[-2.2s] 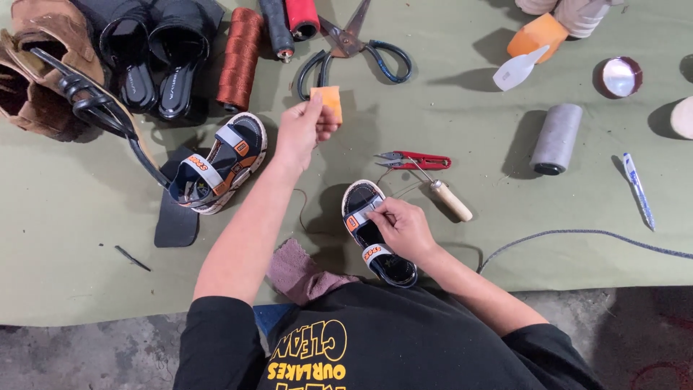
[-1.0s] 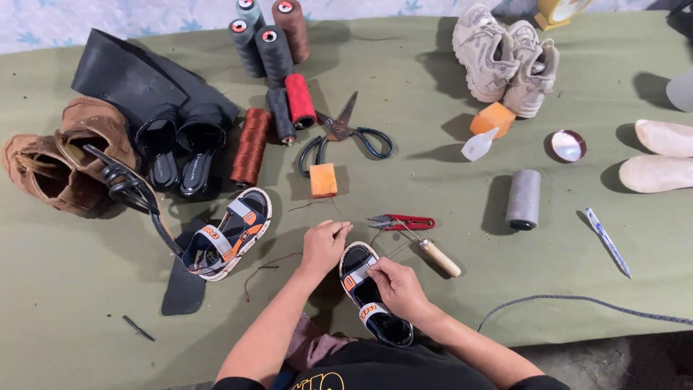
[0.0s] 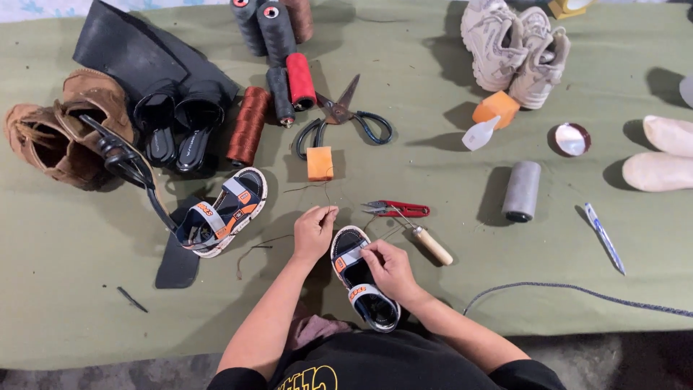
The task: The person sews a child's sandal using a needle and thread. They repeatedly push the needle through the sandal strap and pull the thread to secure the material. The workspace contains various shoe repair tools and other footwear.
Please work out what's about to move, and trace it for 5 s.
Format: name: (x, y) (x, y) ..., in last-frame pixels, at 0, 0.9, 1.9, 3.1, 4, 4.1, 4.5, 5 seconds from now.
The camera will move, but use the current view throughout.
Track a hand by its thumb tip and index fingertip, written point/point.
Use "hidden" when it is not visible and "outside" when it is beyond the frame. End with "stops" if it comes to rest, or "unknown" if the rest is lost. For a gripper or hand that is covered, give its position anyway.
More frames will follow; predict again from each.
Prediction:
wooden-handled stitching awl: (424, 239) (424, 239) (406, 263) (382, 270) (375, 262) stops
brown sewing thread: (335, 211) (331, 210) (331, 226) stops
left hand: (334, 211)/(337, 212) (330, 206)/(332, 204) (345, 236)/(347, 228) (343, 238)/(342, 232) (343, 240)/(343, 235) stops
right hand: (363, 248)/(362, 252) (370, 248)/(371, 255) (400, 269)/(403, 253) (380, 270)/(375, 252) (373, 267)/(367, 250) (370, 267)/(366, 251) (373, 262)/(365, 247) (368, 262)/(363, 248)

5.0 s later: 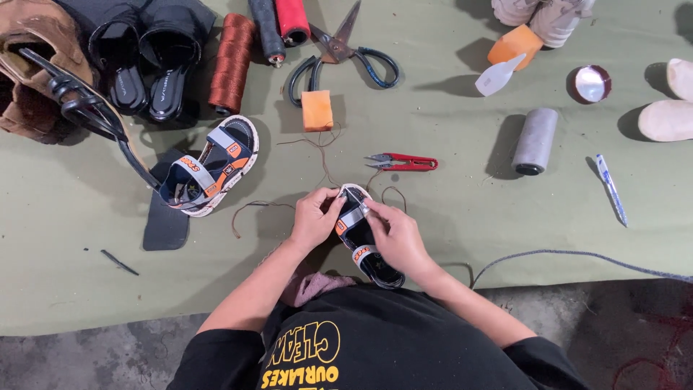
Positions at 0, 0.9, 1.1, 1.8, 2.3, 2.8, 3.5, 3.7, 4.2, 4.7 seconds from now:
wooden-handled stitching awl: (375, 219) (372, 217) (372, 216) (375, 215) (375, 216) (381, 228) (393, 241) (393, 240) (386, 227) (396, 241)
brown sewing thread: (332, 182) (341, 176) (343, 176) (334, 175) (344, 184) (343, 191) stops
left hand: (342, 198)/(341, 192) (342, 173)/(342, 176) (345, 171)/(344, 174) (333, 179)/(321, 162) (352, 195)/(349, 208) (349, 206)/(353, 206) (349, 211)/(347, 197) (350, 213)/(345, 195) (350, 212)/(346, 197) (345, 206)/(341, 195)
right hand: (371, 217)/(365, 202) (372, 217)/(364, 200) (370, 218)/(364, 201) (377, 218)/(369, 199) (377, 220)/(369, 202) (382, 234)/(374, 215) (393, 243)/(387, 230) (398, 237)/(388, 220) (392, 222)/(381, 211) (404, 243)/(395, 225)

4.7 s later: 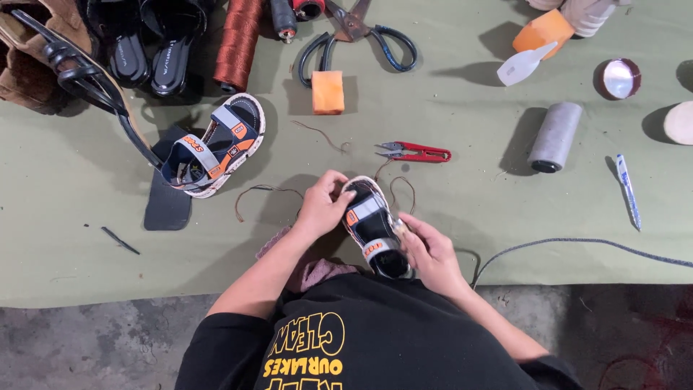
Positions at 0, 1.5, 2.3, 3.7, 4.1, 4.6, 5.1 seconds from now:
wooden-handled stitching awl: (404, 233) (406, 213) (412, 210) (440, 186) stops
brown sewing thread: (353, 181) (361, 183) (361, 187) (377, 156) (372, 158) (353, 170) (341, 177)
left hand: (352, 193)/(348, 182) (360, 182)/(356, 177) (361, 187)/(359, 188) (375, 154)/(379, 152) (372, 157)/(373, 156) (348, 172)/(339, 187) (338, 179)/(338, 179)
right hand: (411, 234)/(403, 216) (405, 216)/(398, 198) (408, 215)/(404, 197) (371, 183)/(375, 161) (392, 186)/(381, 196) (383, 211)/(384, 213) (376, 218)/(381, 224)

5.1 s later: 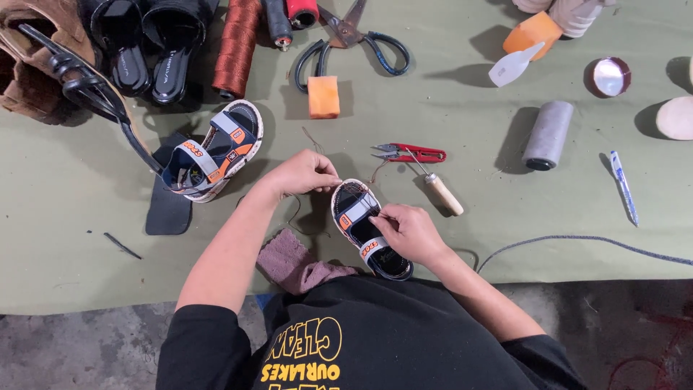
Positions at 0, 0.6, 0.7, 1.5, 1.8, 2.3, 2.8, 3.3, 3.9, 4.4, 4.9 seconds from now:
child's sandal with grey and orange straps: (370, 230) (369, 230) (369, 231) (369, 231) (369, 230) (370, 230) (370, 229) (372, 228) (372, 225) (374, 226) (372, 216)
wooden-handled stitching awl: (437, 187) (437, 187) (437, 187) (437, 187) (437, 187) (437, 187) (437, 187) (437, 187) (437, 187) (434, 187) (392, 206)
brown sewing thread: (340, 181) (341, 186) (339, 184) (330, 157) (349, 172) (351, 169) (350, 166) (347, 168) (344, 163) stops
left hand: (336, 182)/(337, 182) (338, 186)/(341, 183) (337, 186)/(339, 183) (328, 142)/(319, 146) (344, 173)/(340, 179) (349, 169)/(349, 173) (349, 165)/(347, 171) (348, 169)/(348, 167) (354, 186)/(350, 173) (355, 189)/(351, 177) (352, 179)/(347, 167)
right hand: (375, 220)/(380, 226) (374, 222)/(379, 227) (375, 222)/(380, 228) (372, 225)/(379, 231) (373, 226)/(379, 231) (372, 227)/(379, 234) (371, 227)/(382, 237) (383, 215)/(390, 223) (385, 247)/(391, 216) (427, 193)/(437, 183) (387, 209)/(383, 192)

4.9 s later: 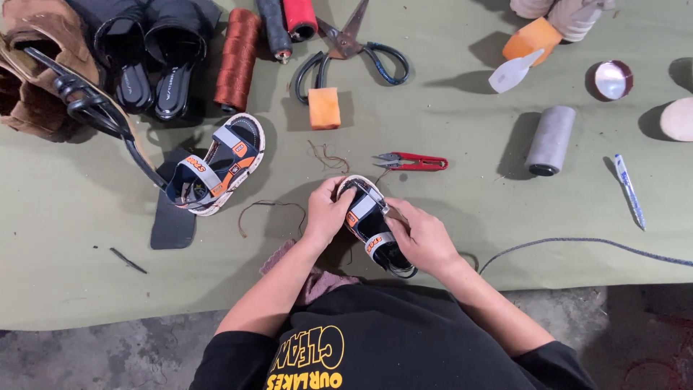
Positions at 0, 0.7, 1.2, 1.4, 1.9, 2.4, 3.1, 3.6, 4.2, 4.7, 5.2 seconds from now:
wooden-handled stitching awl: (394, 217) (388, 215) (388, 214) (388, 215) (385, 219) (379, 218) (379, 218) (382, 218) (377, 218) (379, 217) (387, 231)
left hand: (354, 190)/(349, 178) (347, 189)/(346, 185) (348, 189)/(346, 185) (348, 189)/(347, 186) (351, 192)/(349, 189) (352, 195)/(348, 190) (352, 195)/(348, 191) (353, 194)/(348, 189) (354, 197)/(349, 190) (352, 196)/(350, 190) (343, 175)/(353, 179)
right hand: (389, 220)/(385, 202) (385, 217)/(378, 203) (387, 215)/(379, 200) (387, 215)/(377, 200) (387, 213)/(375, 200) (377, 219)/(366, 202) (374, 217)/(367, 203) (380, 204)/(371, 194) (372, 217)/(366, 202) (378, 214)/(369, 200) (386, 230)/(377, 212)

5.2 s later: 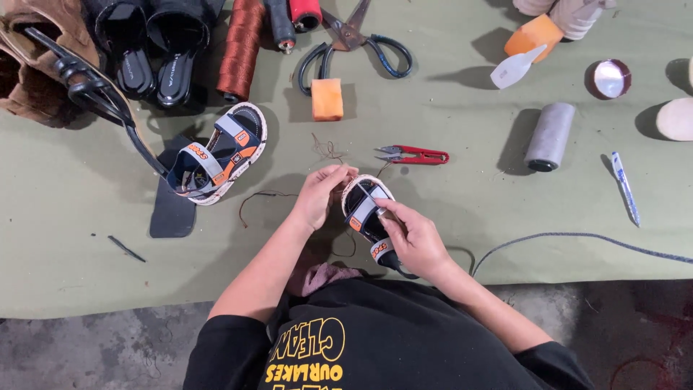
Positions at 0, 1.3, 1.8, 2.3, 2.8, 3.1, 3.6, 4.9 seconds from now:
wooden-handled stitching awl: (389, 222) (388, 221) (392, 220) (384, 227) (376, 229) (377, 225) (384, 223) (392, 231)
left hand: (345, 167)/(354, 171) (351, 157)/(353, 159) (360, 188)/(362, 174) (354, 192)/(358, 189) (354, 201)/(352, 195) (349, 196)/(351, 193) (360, 184)/(362, 166) (364, 193)/(369, 184)

